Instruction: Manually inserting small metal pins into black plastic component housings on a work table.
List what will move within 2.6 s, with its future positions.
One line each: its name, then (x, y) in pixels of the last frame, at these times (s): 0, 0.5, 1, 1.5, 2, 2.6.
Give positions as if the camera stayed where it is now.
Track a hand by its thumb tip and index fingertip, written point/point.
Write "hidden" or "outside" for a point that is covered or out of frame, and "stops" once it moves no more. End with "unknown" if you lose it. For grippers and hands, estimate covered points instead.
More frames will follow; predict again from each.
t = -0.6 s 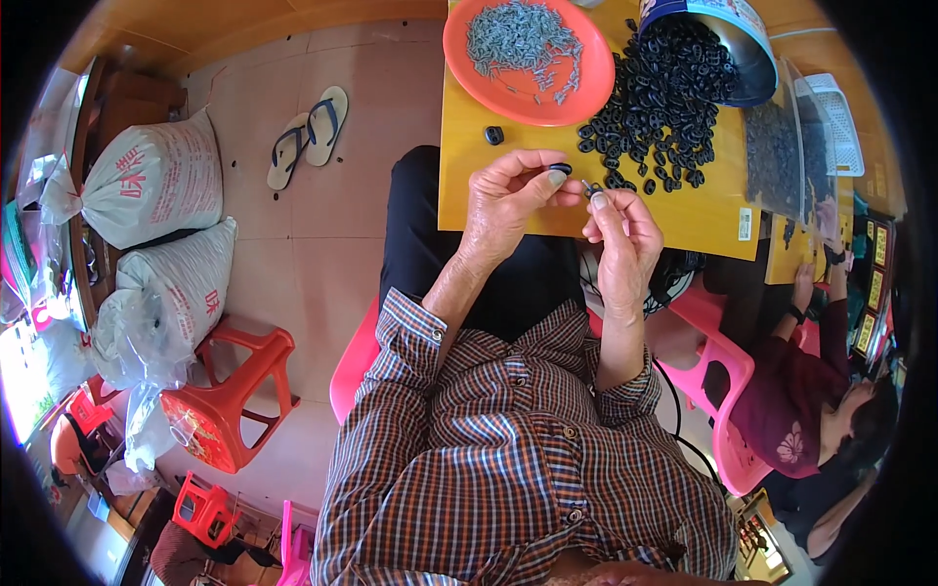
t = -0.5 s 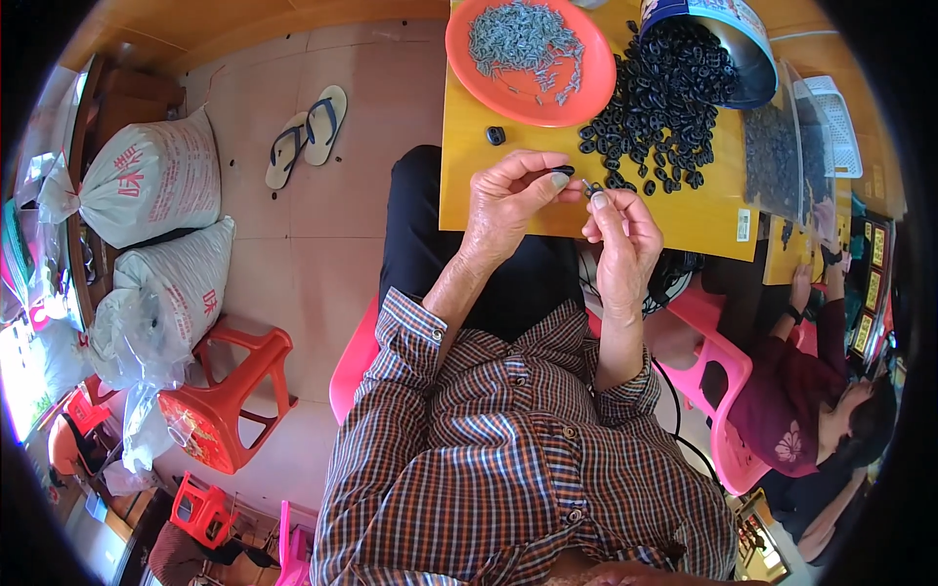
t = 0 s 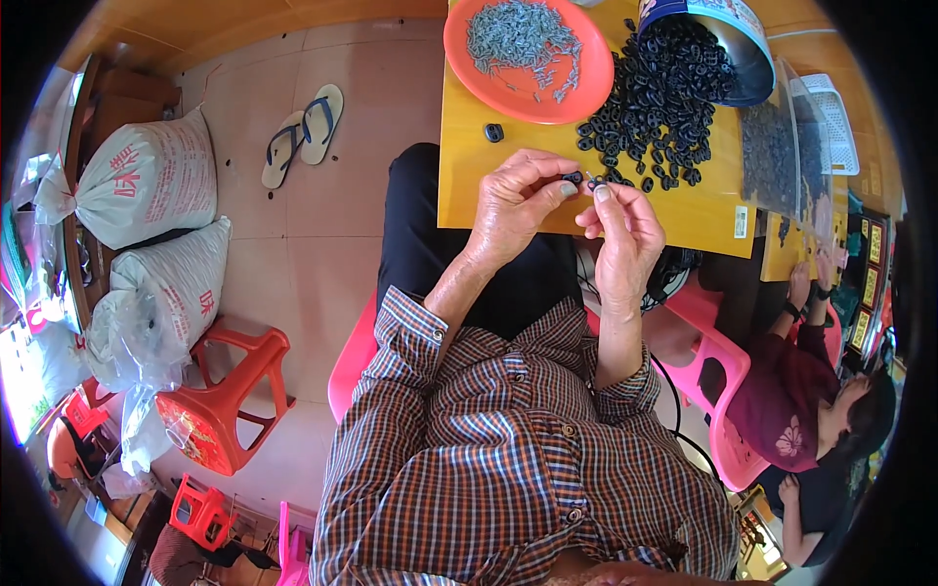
black plastic housing with grey pin: (596, 183) (593, 188) (587, 192) (585, 192) stops
right hand: (605, 192)/(597, 187) (603, 196)/(596, 197) (595, 197)/(588, 203) stops

